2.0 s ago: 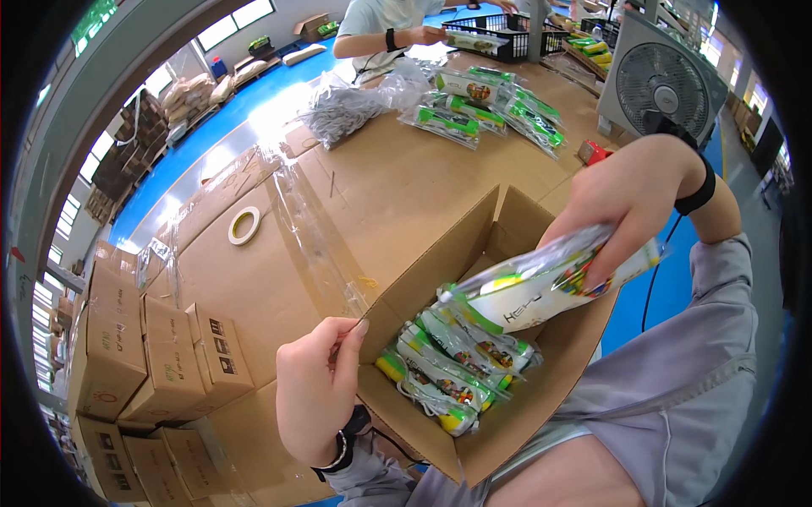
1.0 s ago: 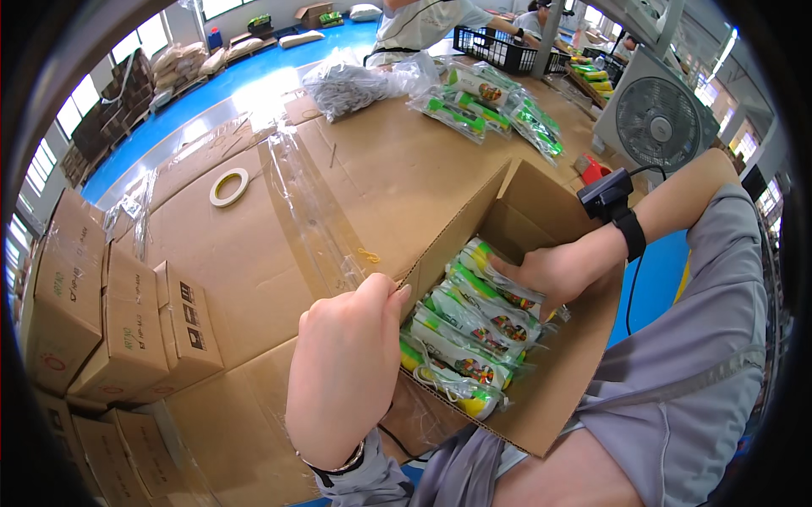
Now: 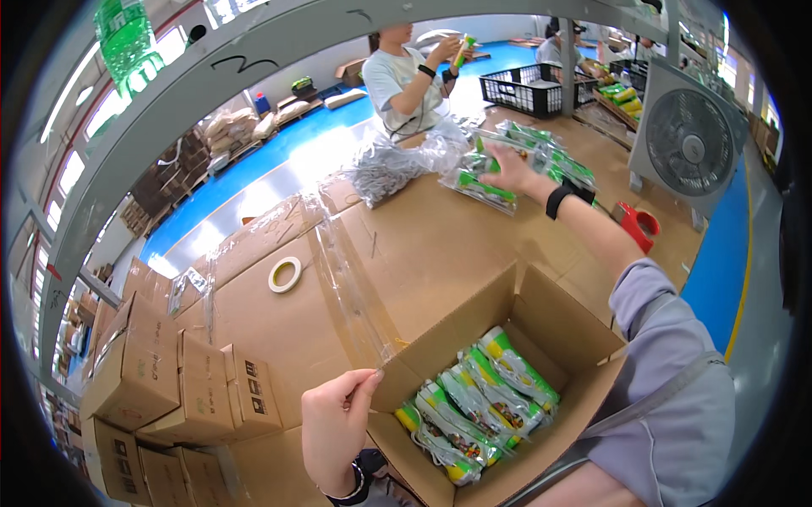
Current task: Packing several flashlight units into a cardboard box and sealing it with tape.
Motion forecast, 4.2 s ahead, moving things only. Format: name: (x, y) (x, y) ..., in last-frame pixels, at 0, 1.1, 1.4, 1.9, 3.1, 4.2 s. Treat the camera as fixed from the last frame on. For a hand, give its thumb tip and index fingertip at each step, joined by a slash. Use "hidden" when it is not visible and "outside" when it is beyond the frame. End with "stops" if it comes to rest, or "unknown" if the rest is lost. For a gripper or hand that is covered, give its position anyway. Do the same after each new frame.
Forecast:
open cardboard box: (497, 387) (496, 397) (494, 397) (484, 403) (473, 416) (463, 408)
bagged green flashlight: (488, 165) (549, 263) (541, 255) (528, 236) (564, 329) (549, 342)
right hand: (482, 179)/(485, 141) (605, 213)/(599, 202) (540, 256)/(562, 279) (522, 232)/(535, 228) (543, 344)/(548, 315) (563, 387)/(580, 358)

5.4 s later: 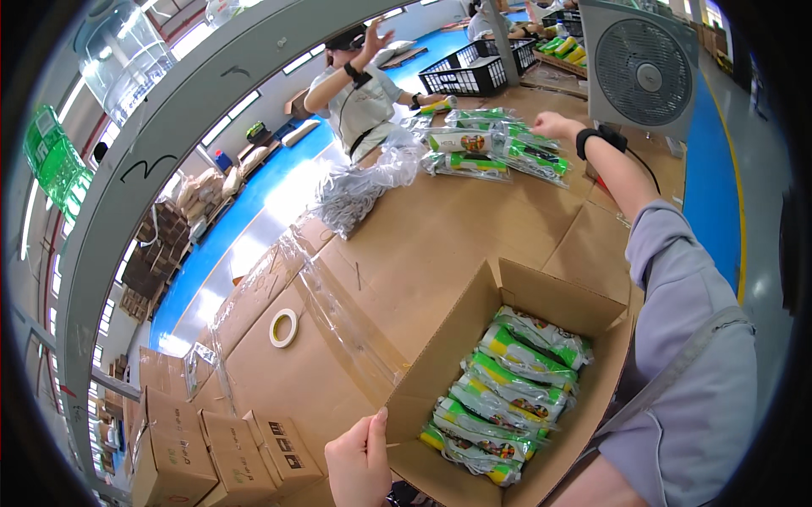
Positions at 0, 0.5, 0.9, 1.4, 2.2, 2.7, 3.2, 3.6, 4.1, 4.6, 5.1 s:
open cardboard box: (510, 387) (508, 390) (500, 403) (495, 418) (484, 427) (474, 430) (494, 403) (495, 394) (508, 384) (504, 375) (510, 386)
bagged green flashlight: (537, 161) (533, 176) (550, 200) (489, 427) (465, 450) (474, 442) (458, 451) stops
bagged green flashlight: (462, 142) (462, 142) (462, 142) (462, 142) (462, 142) (462, 142) (462, 142) (461, 143) (460, 144) (463, 139) (484, 183)
left hand: (379, 417)/(382, 423) (379, 405)/(379, 424) (378, 409)/(375, 432) (397, 459)/(372, 425) (412, 477)/(370, 427) (407, 474)/(378, 427) (402, 475)/(371, 424) (413, 467)/(376, 418) (432, 463)/(397, 414) (439, 465)/(396, 412) (441, 463)/(391, 409)
right hand: (529, 131)/(535, 127) (531, 188)/(534, 172) (497, 161)/(499, 182) (494, 422)/(505, 378) (480, 464)/(477, 427) (473, 475)/(472, 451) (475, 471)/(463, 448) (442, 180)/(431, 172) (479, 165)/(463, 153) (471, 154)/(468, 136) (510, 173)/(504, 172)

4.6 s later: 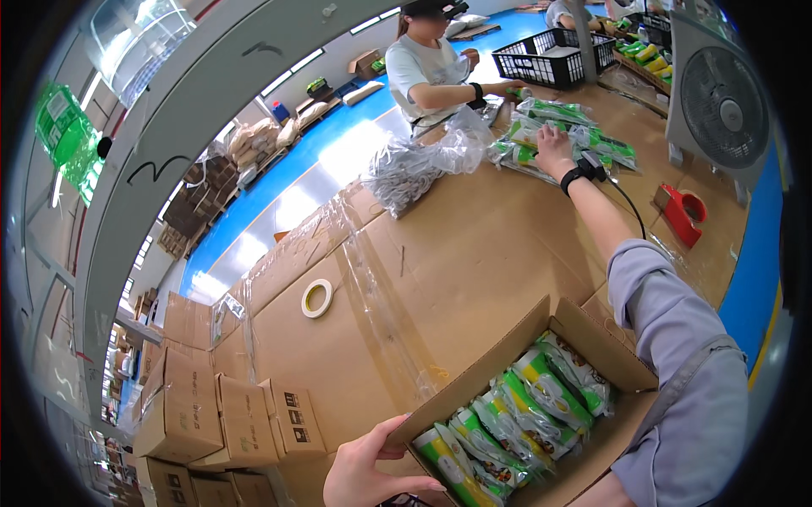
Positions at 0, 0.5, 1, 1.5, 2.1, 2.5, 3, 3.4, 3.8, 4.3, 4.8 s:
open cardboard box: (527, 412) (529, 422) (526, 429) (528, 426) (527, 421) (519, 420) (504, 399) (517, 389) (517, 394) (537, 401) (516, 408)
bagged green flashlight: (535, 134) (551, 189) (557, 186) (567, 217) (596, 256) (598, 258) (592, 256) (595, 251) (590, 251) (603, 262) (607, 265)
left hand: (439, 483)/(413, 423) (441, 479)/(408, 416) (444, 473)/(411, 411) (446, 477)/(412, 412) (426, 470)/(412, 421) (413, 466)/(402, 419) (402, 444)/(389, 419) (407, 443)/(391, 417) (413, 450)/(396, 414) (401, 466)/(397, 412) (396, 456)/(403, 426)
right hand: (541, 151)/(541, 132) (580, 183)/(573, 181) (561, 205)/(558, 187) (572, 224)/(575, 218) (593, 265)/(585, 260) (588, 262)/(586, 248) (577, 266)/(573, 253) (577, 264)/(574, 245) (578, 263)/(572, 246) (590, 271)/(591, 252) (600, 271)/(596, 251)

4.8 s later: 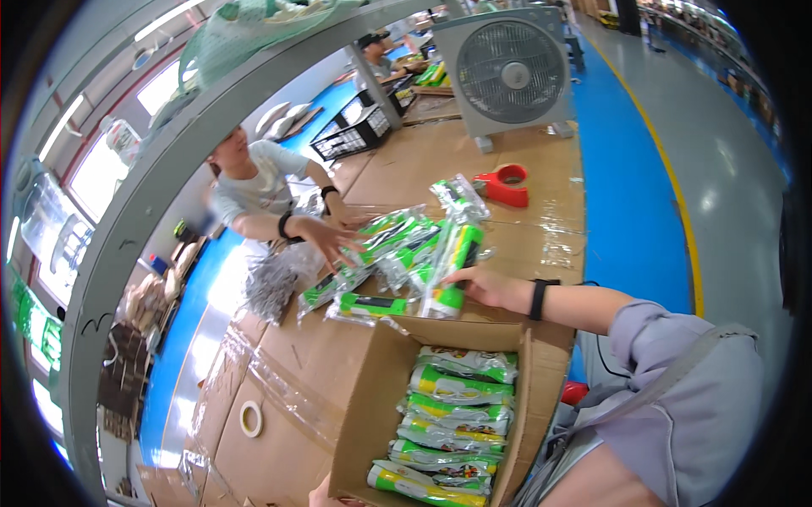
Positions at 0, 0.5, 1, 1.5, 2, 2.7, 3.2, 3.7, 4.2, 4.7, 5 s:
open cardboard box: (444, 416) (465, 394) (489, 378) (472, 405) (471, 388) (472, 393) (474, 391) (480, 382) stops
bagged green flashlight: (453, 269) (557, 217) (600, 196) (487, 285) (490, 368) (466, 409) (466, 408) (461, 412) stops
bagged green flashlight: (412, 251) (412, 251) (412, 251) (412, 251) (412, 251) (412, 251) (412, 251) (412, 251) (429, 251) (427, 225) (417, 162)
left hand: (375, 503)/(362, 477) (399, 484)/(370, 454) (381, 433)/(372, 410) (385, 432)/(377, 413) (390, 427)/(373, 410) (401, 429)/(383, 412) (399, 428)/(369, 408) (405, 443)/(377, 401) (403, 446)/(377, 405) (407, 440)/(378, 398) (402, 438)/(375, 398)
right hand: (449, 277)/(441, 264) (552, 211)/(542, 205) (590, 200)/(582, 178) (517, 300)/(484, 244) (455, 374)/(475, 338) (457, 427)/(475, 400) (465, 424)/(484, 397) (431, 230)/(425, 231) (427, 255)/(428, 241) (436, 250)/(421, 229) (401, 184)/(392, 155)

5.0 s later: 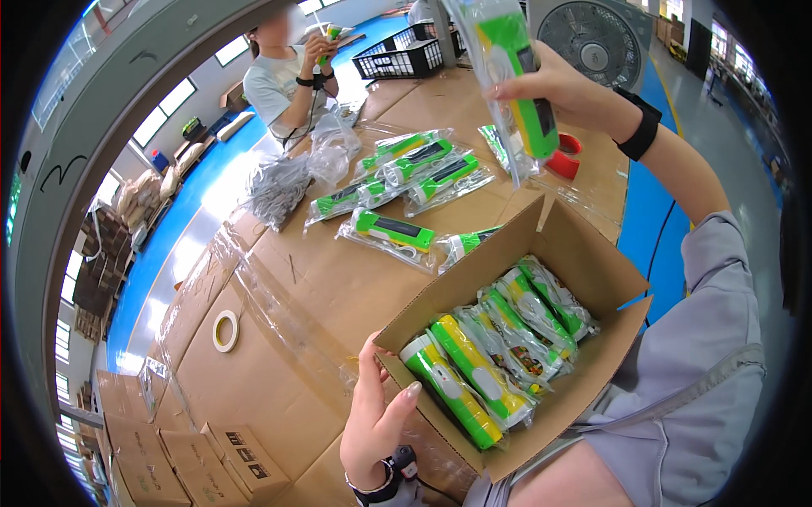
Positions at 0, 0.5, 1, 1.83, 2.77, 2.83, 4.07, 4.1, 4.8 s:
open cardboard box: (514, 336) (512, 342) (510, 340) (511, 345) (507, 356) (509, 356) (500, 345) (501, 345) (507, 349)
bagged green flashlight: (518, 82) (526, 287) (533, 320) (532, 315) (507, 346) (508, 347) (501, 349) stops
bagged green flashlight: (472, 245) (472, 245) (472, 245) (472, 245) (472, 245) (472, 245) (491, 242) (491, 240) (515, 127)
left hand: (413, 388)/(387, 333) (412, 386)/(383, 332) (416, 381)/(384, 331) (418, 377)/(385, 330) (429, 379)/(391, 334) (429, 379)/(391, 334) (425, 407)/(406, 349) (425, 407)/(406, 348) (421, 405)/(397, 342)
right hand: (493, 98)/(483, 70) (524, 340)/(509, 299) (557, 351)/(541, 317) (533, 331)/(547, 287) (537, 371)/(570, 347) (531, 374)/(556, 345) (497, 258)/(481, 245) (498, 256)/(479, 241) (545, 141)/(506, 127)

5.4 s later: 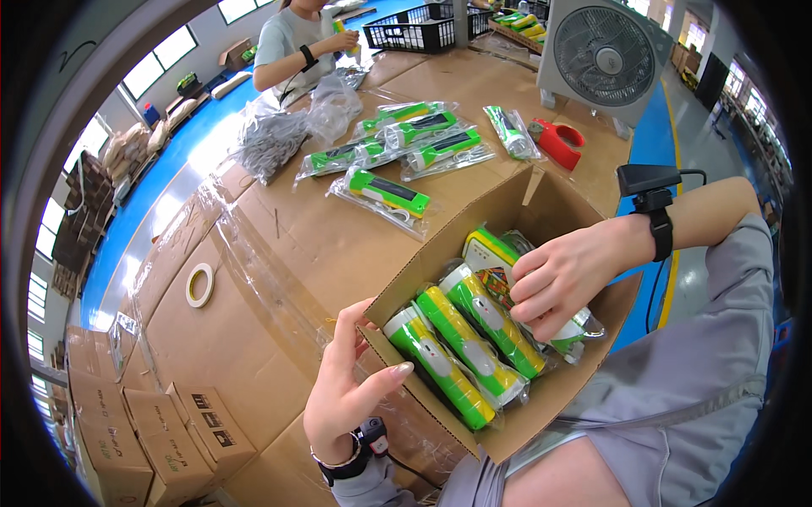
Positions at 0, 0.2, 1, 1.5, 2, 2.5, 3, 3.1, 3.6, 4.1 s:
open cardboard box: (501, 317) (505, 316) (491, 320) (499, 318) (486, 329) (504, 317) (504, 310) stops
bagged green flashlight: (387, 193) (387, 193) hidden hidden (393, 199) (422, 150) (590, 195) (583, 202) (540, 247) (548, 267)
left hand: (406, 367)/(380, 302) (409, 369)/(383, 303) (422, 371)/(392, 298) (420, 369)/(394, 300) (426, 361)/(397, 294) (421, 365)/(396, 295) (408, 368)/(385, 302) stops
right hand: (544, 313)/(546, 315) (541, 313)/(534, 317) (535, 307)/(516, 290) (455, 229)/(482, 229) (396, 219)/(405, 197) (422, 170)/(436, 152) (642, 194)/(626, 146) (633, 217)/(626, 168) (559, 274)/(575, 240) (543, 298)/(550, 262)

